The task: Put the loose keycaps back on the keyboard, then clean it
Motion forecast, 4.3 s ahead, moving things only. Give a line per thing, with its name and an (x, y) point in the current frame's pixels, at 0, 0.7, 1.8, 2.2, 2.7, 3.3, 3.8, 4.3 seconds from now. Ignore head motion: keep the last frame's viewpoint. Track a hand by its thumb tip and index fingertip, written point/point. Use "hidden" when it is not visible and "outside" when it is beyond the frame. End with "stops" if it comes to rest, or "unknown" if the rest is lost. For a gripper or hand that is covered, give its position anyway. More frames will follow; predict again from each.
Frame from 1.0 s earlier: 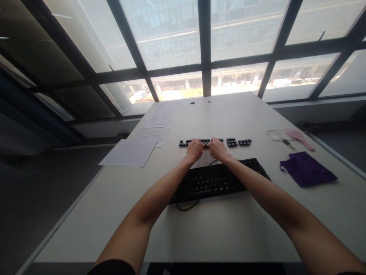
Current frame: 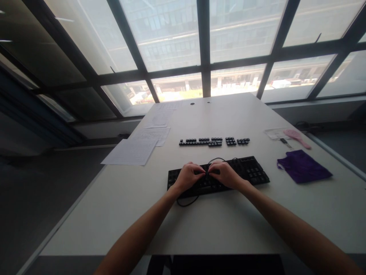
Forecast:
black keycap: (210, 145) (210, 145) (210, 145) (210, 145) (210, 145) (211, 145) (208, 151) (213, 170)
black keycap: (213, 145) (213, 145) (213, 145) (213, 145) (213, 145) (213, 146) (212, 151) (217, 168)
left hand: (205, 174)/(206, 173) (205, 175)/(207, 175) (204, 173)/(203, 171) (204, 174)/(202, 171) (206, 159)/(205, 160) (210, 147)/(212, 146) (209, 151)/(209, 151) (213, 170)/(214, 170)
right hand: (210, 173)/(208, 174) (210, 174)/(207, 176) (208, 171)/(208, 169) (208, 171)/(209, 169) (210, 161)/(210, 162) (214, 146)/(214, 148) (212, 152)/(210, 152) (218, 169)/(215, 169)

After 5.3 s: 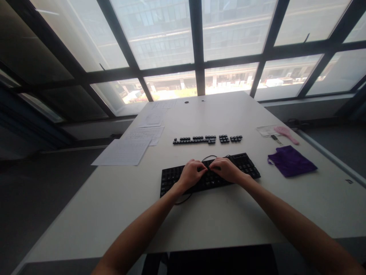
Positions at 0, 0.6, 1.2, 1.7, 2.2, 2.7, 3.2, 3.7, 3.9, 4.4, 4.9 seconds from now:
black keycap: (210, 142) (210, 142) (210, 142) (210, 142) (210, 142) (209, 142) (209, 144) (215, 167) (215, 167) (216, 168) (217, 170)
black keycap: (213, 142) (213, 142) (213, 142) (213, 142) (213, 142) (214, 141) (214, 142) (220, 154) (220, 162) (218, 166) (220, 168)
left hand: (207, 170)/(208, 171) (207, 169)/(207, 171) (207, 169)/(208, 171) (207, 169)/(206, 166) (206, 168)/(207, 166) (209, 144)/(211, 143) (209, 146)/(211, 147) (215, 167)/(214, 166) (215, 168)/(215, 168) (216, 169)/(217, 170) (217, 173)/(218, 172)
right hand: (211, 169)/(208, 170) (212, 168)/(209, 169) (211, 170)/(209, 173) (210, 168)/(209, 167) (210, 168)/(212, 165) (214, 142)/(212, 143) (216, 145)/(214, 147) (220, 155)/(218, 152) (222, 163)/(218, 161) (220, 167)/(216, 169) (222, 171)/(220, 172)

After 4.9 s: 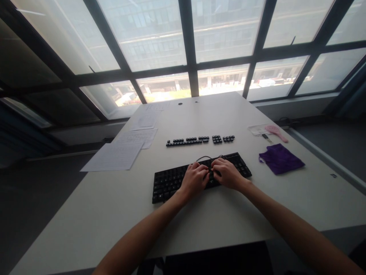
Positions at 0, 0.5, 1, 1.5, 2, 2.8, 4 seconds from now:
black keycap: (214, 143) (214, 143) (213, 141) (216, 142) (215, 157) (218, 167) (218, 168)
black keycap: (217, 143) (217, 143) (219, 140) (219, 142) (221, 145) (221, 164) (221, 167)
left hand: (210, 174)/(211, 173) (207, 168)/(209, 165) (215, 144)/(215, 143) (216, 143)/(218, 144) (215, 158)/(215, 157) (219, 168)/(220, 168) (219, 169)/(220, 172)
right hand: (214, 172)/(212, 173) (217, 161)/(214, 159) (219, 142)/(217, 144) (219, 143)/(216, 144) (221, 146)/(220, 146) (223, 166)/(220, 164) (223, 169)/(222, 171)

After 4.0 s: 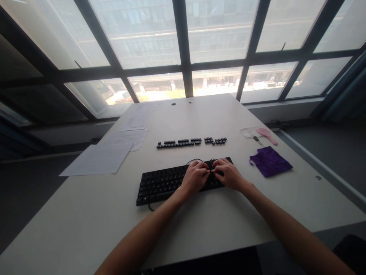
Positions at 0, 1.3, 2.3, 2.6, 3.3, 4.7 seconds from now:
black keycap: (214, 144) (213, 144) (217, 168) stops
black keycap: (217, 144) (216, 144) (221, 166) (221, 167) (222, 166) (223, 163)
left hand: (210, 173)/(211, 176) (214, 146)/(215, 146) (217, 170)/(218, 169) stops
right hand: (215, 173)/(213, 175) (217, 146)/(215, 148) (221, 167)/(220, 168) (221, 167)/(220, 169) (229, 167)/(221, 171) (228, 165)/(222, 166)

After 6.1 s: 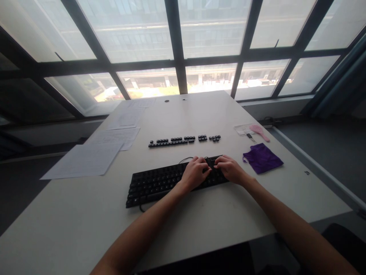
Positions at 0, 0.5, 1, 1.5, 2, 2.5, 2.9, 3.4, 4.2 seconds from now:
black keycap: (214, 141) (214, 141) (213, 141) (217, 149) (220, 164) (221, 166) (221, 167) hidden hidden
black keycap: (217, 140) (217, 140) (217, 140) (223, 146) (224, 162) (223, 164) (224, 166) hidden hidden
left hand: (211, 170)/(210, 171) (209, 148)/(211, 147) (215, 142)/(216, 142) (218, 149)/(217, 149) (220, 165)/(220, 164) (221, 166)/(222, 169) (221, 167)/(220, 170) (202, 157)/(204, 154) (150, 149)/(152, 146)
right hand: (218, 166)/(215, 171) (225, 146)/(220, 145) (219, 141)/(215, 142) (222, 147)/(221, 149) (223, 163)/(222, 165) (226, 167)/(222, 168) (227, 168)/(223, 170) (225, 158)/(221, 158) (152, 148)/(153, 148)

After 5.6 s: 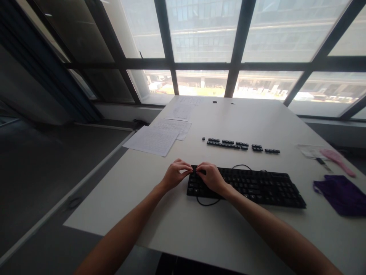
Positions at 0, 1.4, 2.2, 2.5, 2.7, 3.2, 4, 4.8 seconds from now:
black keycap: (208, 143) (208, 143) (207, 142) (204, 149) (202, 162) (202, 170) (202, 170) (203, 172)
black keycap: (211, 144) (211, 144) (209, 143) (208, 149) (206, 162) (205, 170) stops
left hand: (193, 171)/(194, 171) (192, 164)/(194, 165) (208, 143)/(210, 143) (205, 150)/(205, 149) (202, 162)/(202, 161) (201, 171)/(202, 171) (202, 172)/(203, 174) (203, 174)/(203, 176)
right hand: (197, 172)/(194, 173) (201, 170)/(198, 169) (211, 142)/(209, 145) (210, 149)/(208, 149) (208, 163)/(206, 163) (206, 172)/(204, 173) (206, 172)/(204, 175) (205, 173)/(205, 177)

